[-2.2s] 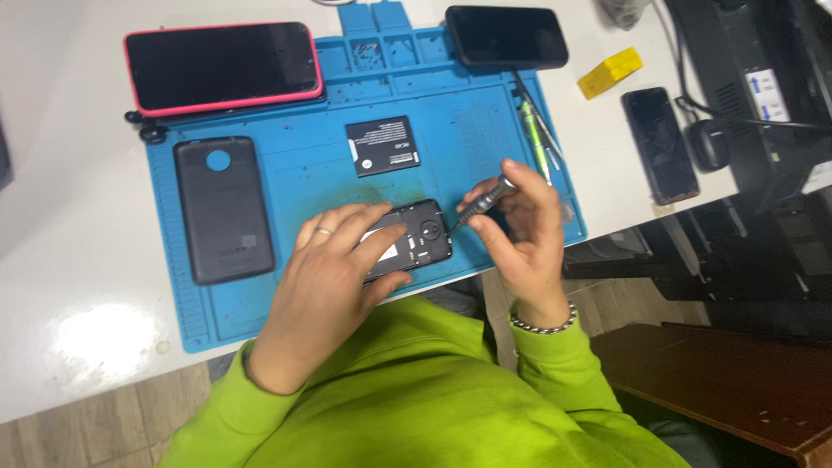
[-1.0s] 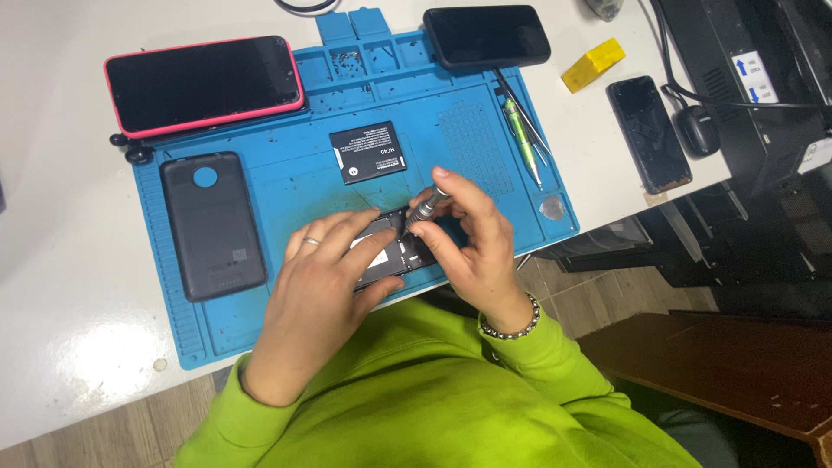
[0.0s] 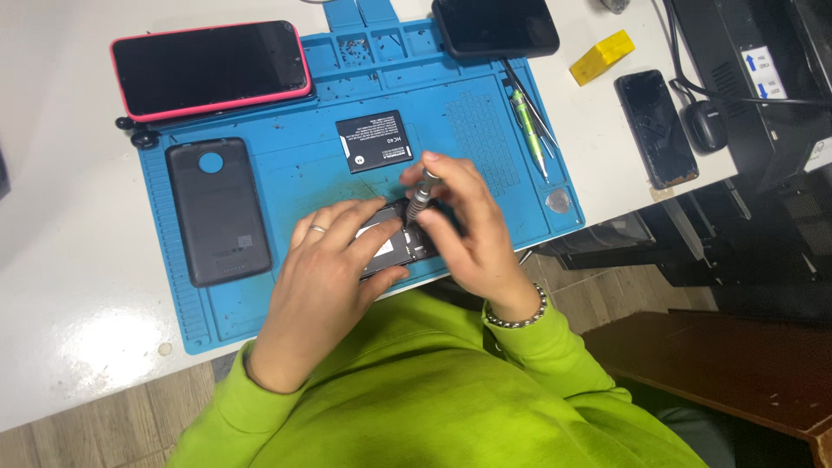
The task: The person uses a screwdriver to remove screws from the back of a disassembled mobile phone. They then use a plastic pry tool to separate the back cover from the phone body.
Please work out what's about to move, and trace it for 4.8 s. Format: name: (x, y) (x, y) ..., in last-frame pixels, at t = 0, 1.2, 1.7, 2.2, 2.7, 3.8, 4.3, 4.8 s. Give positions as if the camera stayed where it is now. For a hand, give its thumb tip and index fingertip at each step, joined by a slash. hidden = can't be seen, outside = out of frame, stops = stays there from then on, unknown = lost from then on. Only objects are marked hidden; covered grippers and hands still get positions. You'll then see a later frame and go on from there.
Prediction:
right hand: (424, 210)/(424, 159) (420, 220)/(419, 175) (406, 219)/(424, 165) (428, 209)/(431, 157) (416, 216)/(434, 162) (417, 216)/(434, 159) (423, 215)/(432, 165) (401, 222)/(436, 154)

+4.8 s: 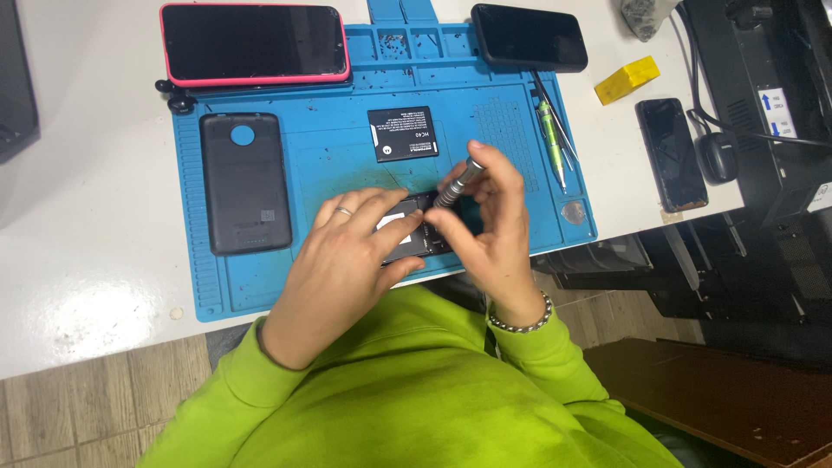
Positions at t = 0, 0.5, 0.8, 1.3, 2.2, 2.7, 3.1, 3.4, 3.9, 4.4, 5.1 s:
right hand: (428, 212)/(472, 149) (438, 204)/(471, 146) (437, 212)/(467, 153) (429, 211)/(463, 153) (451, 202)/(474, 150) (451, 207)/(477, 153) (452, 205)/(477, 154) (450, 208)/(475, 154) (442, 214)/(472, 158) (438, 211)/(473, 153) (445, 205)/(466, 151)

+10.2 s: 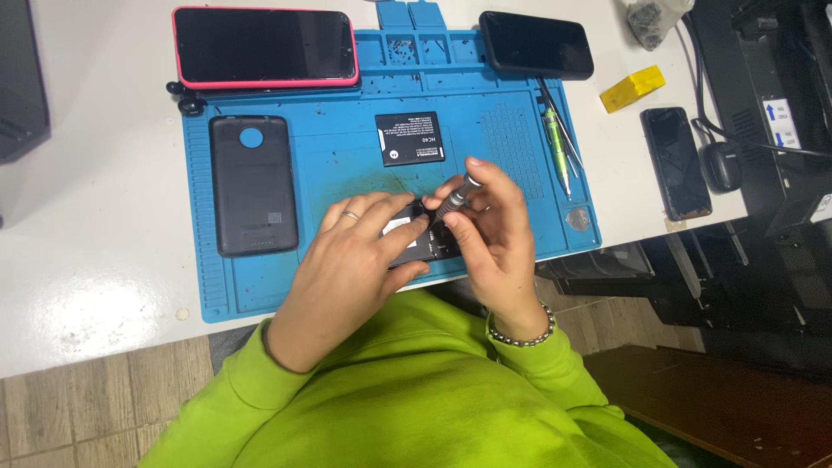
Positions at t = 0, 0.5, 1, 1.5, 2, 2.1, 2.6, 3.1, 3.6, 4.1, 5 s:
gray metal precision screwdriver: (455, 200) (456, 199) (455, 199) (463, 197) (463, 198) (463, 198) (459, 198) (461, 191) (463, 184) (526, 188) (506, 200)
right hand: (450, 216)/(470, 167) (455, 212)/(471, 164) (448, 217)/(471, 164) (462, 210)/(485, 162) (462, 213)/(482, 165) (462, 213)/(482, 166) (447, 215)/(472, 166) (462, 204)/(480, 152) (454, 197)/(490, 129) (506, 199)/(562, 148) (501, 219)/(521, 168)

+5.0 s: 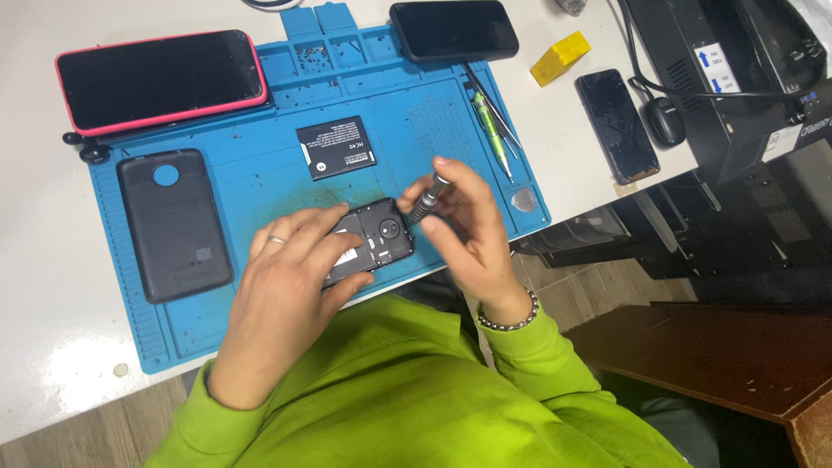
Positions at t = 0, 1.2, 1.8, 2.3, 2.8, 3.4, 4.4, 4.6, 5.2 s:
gray metal precision screwdriver: (426, 200) (424, 193) (430, 198) (399, 230) (394, 228) (388, 241) (388, 229) (385, 231) (382, 244)
right hand: (426, 220)/(435, 164) (417, 216)/(429, 159) (445, 205)/(443, 160) (389, 252)/(406, 195) (387, 246)/(401, 195) (393, 251)/(395, 213) (401, 237)/(395, 187) (371, 257)/(392, 196) (390, 256)/(382, 217)

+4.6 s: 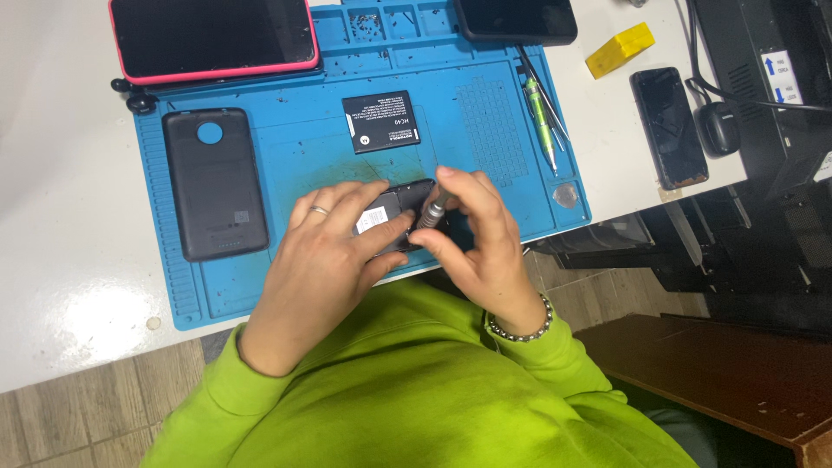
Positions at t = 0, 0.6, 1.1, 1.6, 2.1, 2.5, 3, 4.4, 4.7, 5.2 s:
gray metal precision screwdriver: (433, 212) (432, 224) (428, 227) (428, 224) (426, 233) (425, 234) (430, 227) stops
right hand: (415, 237)/(446, 176) (437, 238)/(438, 196) (418, 254)/(439, 201) (418, 241)/(438, 191) (432, 242)/(429, 213) (431, 245)/(426, 216) (425, 256)/(444, 201) (431, 240)/(441, 196) (432, 240)/(446, 192) (444, 229)/(450, 190)

